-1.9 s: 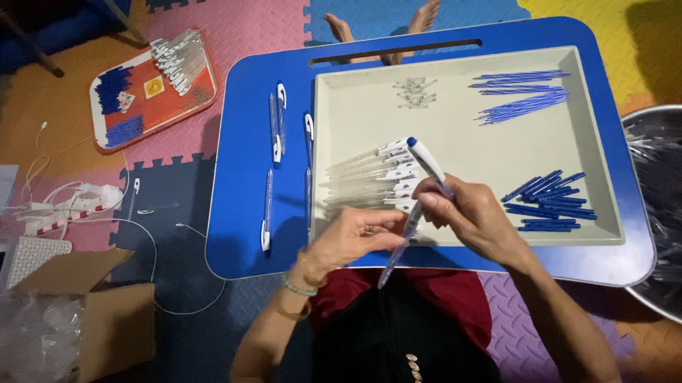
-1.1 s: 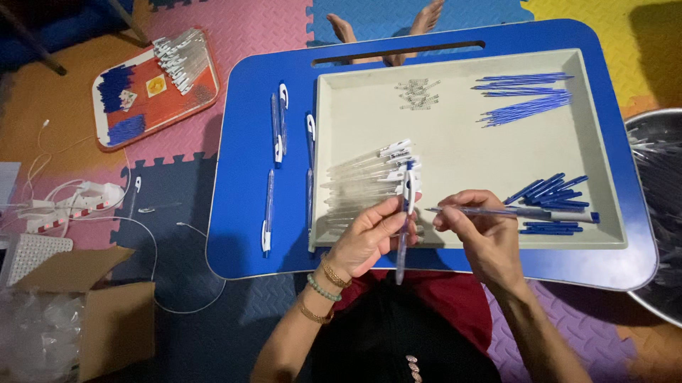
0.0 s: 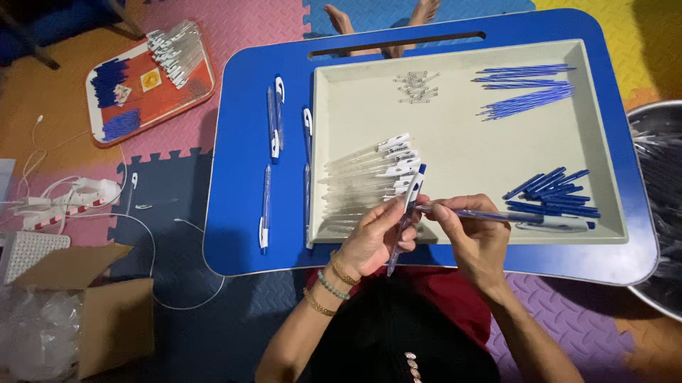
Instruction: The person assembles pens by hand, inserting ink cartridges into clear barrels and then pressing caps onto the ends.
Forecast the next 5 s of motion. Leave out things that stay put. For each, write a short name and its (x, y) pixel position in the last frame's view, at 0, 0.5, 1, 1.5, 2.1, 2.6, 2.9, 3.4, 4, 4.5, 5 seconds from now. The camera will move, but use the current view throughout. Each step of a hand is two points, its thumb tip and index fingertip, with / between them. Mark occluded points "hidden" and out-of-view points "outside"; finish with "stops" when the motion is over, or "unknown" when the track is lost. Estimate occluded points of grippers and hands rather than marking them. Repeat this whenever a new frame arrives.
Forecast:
clear pen with white clip: (506, 217) (502, 219) (469, 275) (489, 255) (482, 166) (448, 158) (512, 121) (597, 147) (530, 127) (597, 73) (542, 94)
clear pen with white clip: (406, 220) (407, 220) (408, 217) (408, 217) (409, 225) (407, 231) (405, 231) (409, 239) (410, 215) (379, 156) (394, 147)
dark blue pen plunger: hidden hidden hidden hidden hidden hidden (461, 179) (543, 182) hidden hidden hidden
blue ink cartridge: hidden hidden hidden hidden hidden hidden hidden (465, 192) (471, 182) (521, 111) (515, 125)
left hand: (403, 202)/(425, 195) (408, 206)/(424, 196) (405, 210)/(415, 196) (407, 205)/(419, 195) (410, 207)/(427, 200) (412, 213)/(427, 197) (411, 218)/(426, 202) (423, 223)/(442, 202) (427, 206)/(444, 191) (402, 150)/(407, 157) (414, 147)/(414, 139)
right hand: (433, 208)/(440, 205) (430, 210)/(440, 206) (422, 220)/(417, 223) (417, 217)/(421, 217) (444, 184)/(430, 174) (434, 192)/(433, 196) (481, 151)/(474, 166) (564, 173)/(556, 189) (499, 156)/(494, 174) (557, 96)/(547, 117) (535, 116)/(536, 109)

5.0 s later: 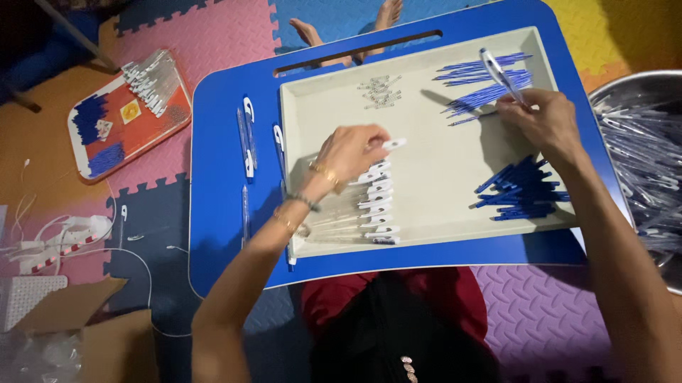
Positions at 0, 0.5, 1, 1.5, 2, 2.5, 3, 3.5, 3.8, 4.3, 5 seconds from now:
clear pen with white clip: (506, 83) (494, 90) (484, 89) (464, 82) (479, 85) (574, 150) (533, 181) (487, 214) (443, 202) (440, 208) (453, 215)
clear pen with white clip: (368, 152) (353, 158) (339, 163) stops
clear pen with white clip: (280, 154) (280, 154) (280, 154) (280, 154) (280, 154) (278, 159) (270, 165) (276, 199) (322, 217) (340, 222) (345, 232)
clear pen with white clip: (287, 221) (287, 221) (287, 221) (287, 221) (287, 221) (287, 221) (279, 233) (263, 235) stops
blue ink cartridge: (485, 116) (483, 114) (476, 114) (437, 109) (490, 97) (488, 108) stops
left hand: (387, 149)/(387, 142) (431, 137)/(432, 124) (440, 122)/(434, 120) (400, 112)/(397, 113) (385, 106)/(382, 110) (292, 157)/(285, 151) (267, 160)/(272, 156) (297, 191)/(301, 169) (347, 214)/(348, 190) (367, 223)/(368, 199) (377, 228)/(373, 210)
right hand: (502, 105)/(503, 98) (494, 109)/(496, 104) (486, 105)/(493, 104) (473, 100)/(477, 86) (494, 95)/(499, 85) (555, 129)/(530, 155) (487, 171)/(471, 187) (416, 209)/(414, 204) (381, 211)/(386, 202) (370, 211)/(377, 202) (375, 213)/(382, 208)

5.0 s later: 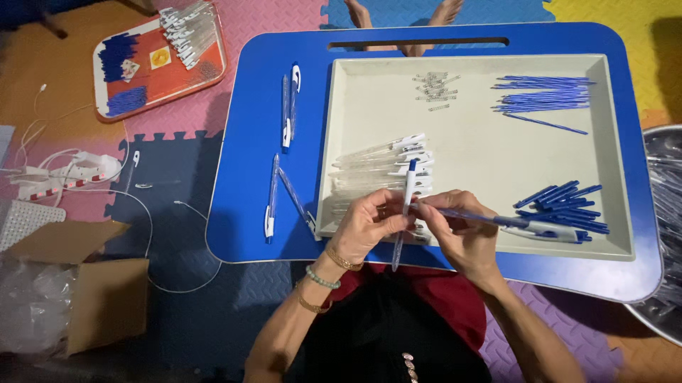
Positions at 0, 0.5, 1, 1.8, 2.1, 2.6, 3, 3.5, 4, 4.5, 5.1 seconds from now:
clear pen with white clip: (501, 221) (545, 219) (471, 178) (576, 116) (594, 171) (554, 229) (538, 187) (608, 122) (618, 121) (618, 119) (558, 133)
clear pen with white clip: (404, 215) (408, 225) (415, 249) (412, 265) (413, 267) (420, 265) (413, 265) (414, 207) (403, 105) (399, 76) (388, 148)
dark blue pen plunger: hidden hidden hidden (496, 174) (555, 210) hidden hidden hidden hidden hidden hidden
blue ink cartridge: hidden hidden hidden (452, 211) (454, 212) (462, 212) (477, 195) (537, 125) (547, 125) (554, 146) (535, 128)
left hand: (420, 220)/(418, 202) (417, 230)/(424, 203) (420, 253)/(437, 208) (418, 266)/(443, 214) (419, 266)/(442, 215) (424, 267)/(451, 215) (418, 263)/(446, 217) (417, 210)/(444, 163) (390, 99)/(399, 108) (410, 86)/(412, 96) (395, 154)/(406, 145)
right hand: (419, 205)/(426, 202) (458, 203)/(450, 209) (435, 190)/(428, 189) (532, 145)/(515, 158) (578, 198)/(573, 211) (541, 204)/(522, 207) (506, 162)/(495, 167) (581, 100)/(577, 112) (585, 110)/(588, 116) (582, 120)/(583, 120) (540, 137)/(538, 133)

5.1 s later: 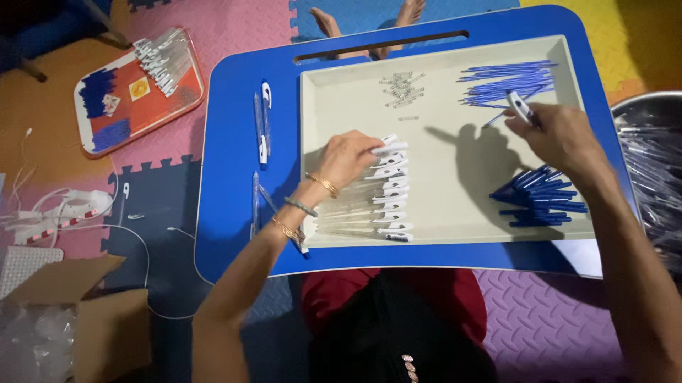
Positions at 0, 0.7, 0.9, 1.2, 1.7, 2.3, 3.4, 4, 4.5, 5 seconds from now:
clear pen with white clip: (527, 115) (403, 139) (398, 142) (404, 146) (408, 146) (411, 145) (411, 140) (447, 169) (501, 160) (478, 195)
clear pen with white clip: (360, 151) (347, 149) (344, 149) (338, 148) stops
clear pen with white clip: (260, 131) (260, 131) (260, 131) (260, 131) (260, 127) (272, 131) (299, 159) (367, 197) (383, 213) (382, 212)
blue ink cartridge: (503, 114) (523, 122) stops
left hand: (373, 154)/(382, 145) (368, 147)/(370, 130) (317, 132)/(316, 111) (286, 139)/(279, 118) (277, 139)/(265, 120) (272, 135)/(267, 123) (312, 163)/(304, 152) (346, 244)/(370, 190) (389, 217)/(402, 200) (388, 210)/(398, 192)
right hand: (511, 121)/(509, 117) (399, 151)/(401, 152) (401, 155)/(399, 148) (408, 161)/(396, 139) (408, 148)/(388, 134) (411, 148)/(393, 137) (417, 151)/(405, 132) (418, 162)/(408, 170) (463, 153)/(443, 166) (428, 209)/(438, 192)

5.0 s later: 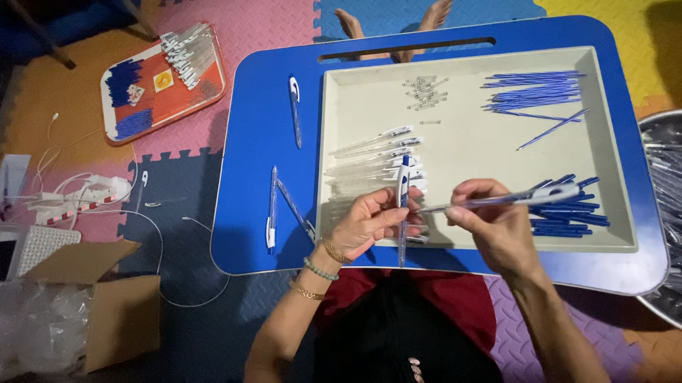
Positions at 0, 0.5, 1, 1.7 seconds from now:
clear pen with white clip: (501, 200) (494, 214) (498, 208) (456, 270)
right hand: (448, 211)/(459, 195) (427, 207)/(440, 201) (426, 201)/(439, 199) (417, 229)/(417, 226)

